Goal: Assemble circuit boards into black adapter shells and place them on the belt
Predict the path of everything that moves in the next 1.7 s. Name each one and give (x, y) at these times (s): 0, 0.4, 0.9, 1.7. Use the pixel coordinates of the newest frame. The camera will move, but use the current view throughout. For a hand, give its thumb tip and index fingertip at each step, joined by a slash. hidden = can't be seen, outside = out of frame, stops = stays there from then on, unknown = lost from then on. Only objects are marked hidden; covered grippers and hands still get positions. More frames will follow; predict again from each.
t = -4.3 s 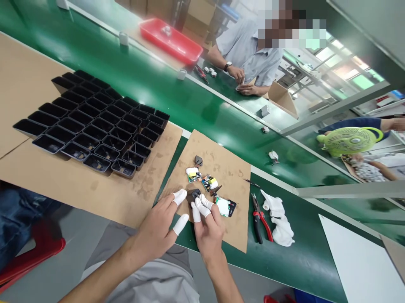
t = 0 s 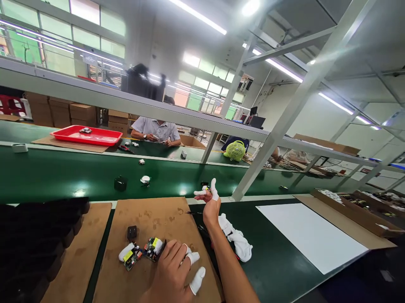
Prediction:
circuit board with black cover: (205, 186) (205, 186) (205, 186) (177, 181)
left hand: (194, 263)/(195, 264) (186, 255)/(188, 273) (197, 263)/(194, 271) (202, 266)/(193, 271)
right hand: (203, 186)/(202, 185) (198, 189)/(201, 187) (176, 201)/(179, 193) (173, 182)/(176, 180)

